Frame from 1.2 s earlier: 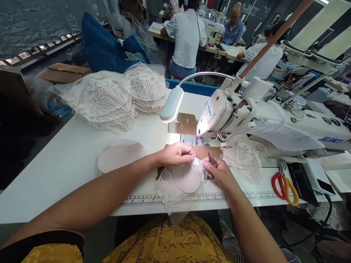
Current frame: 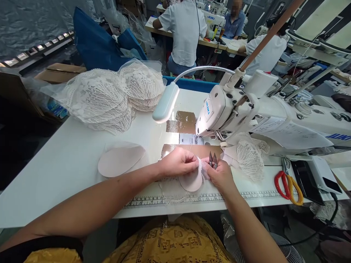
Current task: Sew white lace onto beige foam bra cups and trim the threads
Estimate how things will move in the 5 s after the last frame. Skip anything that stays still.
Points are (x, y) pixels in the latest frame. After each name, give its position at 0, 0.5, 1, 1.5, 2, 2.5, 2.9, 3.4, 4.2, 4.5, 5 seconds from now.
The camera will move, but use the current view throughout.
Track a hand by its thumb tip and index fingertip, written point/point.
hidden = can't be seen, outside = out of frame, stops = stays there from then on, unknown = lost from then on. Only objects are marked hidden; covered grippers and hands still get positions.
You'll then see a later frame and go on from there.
beige foam bra cup with white lace: (188, 181) (189, 181) (189, 181) (190, 180) (190, 180) (184, 182) (184, 180) (200, 187) stops
left hand: (200, 166)/(195, 173) (200, 164)/(196, 171) (200, 166)/(198, 170) (198, 166)/(193, 171) (201, 167)/(200, 156) (199, 164)/(198, 166) (199, 161)/(195, 164) (201, 163)/(196, 162) (201, 161)/(197, 157) (202, 159)/(196, 159) (201, 160)/(197, 164)

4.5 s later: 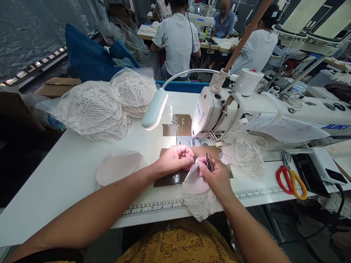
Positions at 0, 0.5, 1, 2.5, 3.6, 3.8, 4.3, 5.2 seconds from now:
beige foam bra cup with white lace: (198, 188) (197, 188) (197, 189) (200, 181) (198, 179) (198, 179) (203, 172) (199, 177)
small dark thread snips: (210, 163) (211, 164) (210, 166) (211, 158) (202, 164) stops
left hand: (198, 161)/(193, 161) (198, 162)/(195, 167) (198, 165)/(196, 168) (194, 159)/(194, 163) (193, 160)/(197, 163) (193, 159)/(197, 162) (196, 162)/(200, 165) (193, 162)/(200, 164)
right hand: (200, 162)/(198, 164) (201, 163)/(200, 164) (201, 168)/(198, 170) (206, 160)/(203, 151) (201, 165)/(197, 153) (201, 165)/(197, 153) (195, 171)/(190, 157) (201, 165)/(197, 153)

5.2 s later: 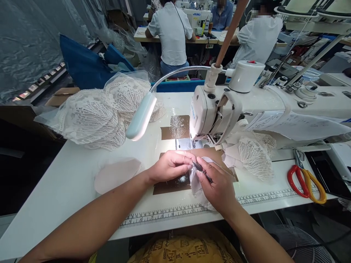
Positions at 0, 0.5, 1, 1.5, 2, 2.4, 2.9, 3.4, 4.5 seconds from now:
small dark thread snips: (201, 169) (209, 169) (209, 170) (210, 168) (203, 173) (204, 170) (210, 161) (207, 164) (203, 168)
left hand: (192, 168)/(199, 170) (194, 171)/(200, 171) (196, 169)/(197, 172) (195, 166)/(193, 170) (194, 161)/(192, 164) (196, 164)/(193, 167) (197, 172)/(198, 174) (194, 167)/(196, 169) (194, 169)/(199, 171)
right hand: (201, 170)/(196, 158) (199, 166)/(197, 165) (201, 165)/(199, 171) (202, 164)/(201, 172) (199, 176)/(198, 162) (197, 167)/(198, 173) (199, 166)/(202, 165) (205, 170)/(201, 156) (202, 171)/(198, 159)

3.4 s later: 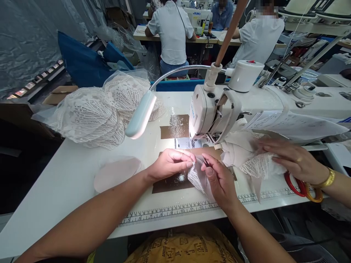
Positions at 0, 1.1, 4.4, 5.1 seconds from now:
right hand: (204, 169)/(201, 155) (201, 170)/(198, 158) (196, 168)/(197, 166) (198, 167)/(197, 169)

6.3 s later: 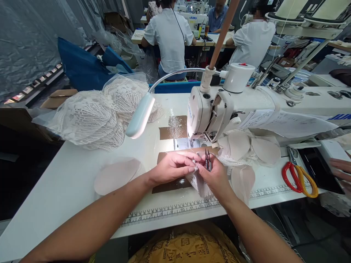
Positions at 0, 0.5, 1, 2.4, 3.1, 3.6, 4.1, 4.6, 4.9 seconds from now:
beige foam bra cup with white lace: (200, 183) (197, 173) (197, 173) (196, 172) (200, 176) (199, 177) (196, 170) (194, 182) (190, 187)
small dark thread snips: (208, 161) (200, 165) (199, 165) (194, 164) (205, 168) (206, 169) (197, 178) (205, 171) (207, 167)
left hand: (196, 170)/(199, 172) (191, 162)/(193, 164) (191, 162)/(194, 165) (192, 163)/(192, 167) (194, 166)/(195, 168) (195, 166)/(193, 171) (193, 159)/(189, 166) (193, 170)/(193, 162) (191, 172)/(190, 160)
right hand: (197, 164)/(201, 164) (200, 169)/(197, 157) (199, 168)/(196, 157) (199, 167)/(195, 160) (195, 167)/(197, 168) (199, 167)/(199, 172) (193, 179)/(185, 173) (198, 169)/(193, 157) (198, 167)/(198, 173)

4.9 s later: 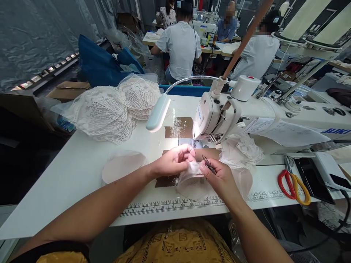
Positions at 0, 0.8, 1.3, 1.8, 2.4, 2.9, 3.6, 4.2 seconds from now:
beige foam bra cup with white lace: (193, 183) (196, 181) (195, 182) (199, 181) stops
left hand: (195, 169)/(194, 158) (195, 167)/(197, 169) (196, 169)/(193, 174) (196, 165)/(198, 167) (199, 166)/(193, 164) (196, 166)/(195, 163) (196, 165)/(196, 169) (197, 168)/(202, 170)
right hand: (201, 165)/(201, 171) (203, 163)/(203, 169) (201, 163)/(202, 160) (197, 164)/(198, 164) (199, 165)/(197, 165) (201, 167)/(200, 165) (201, 167)/(198, 165) (198, 164)/(197, 168)

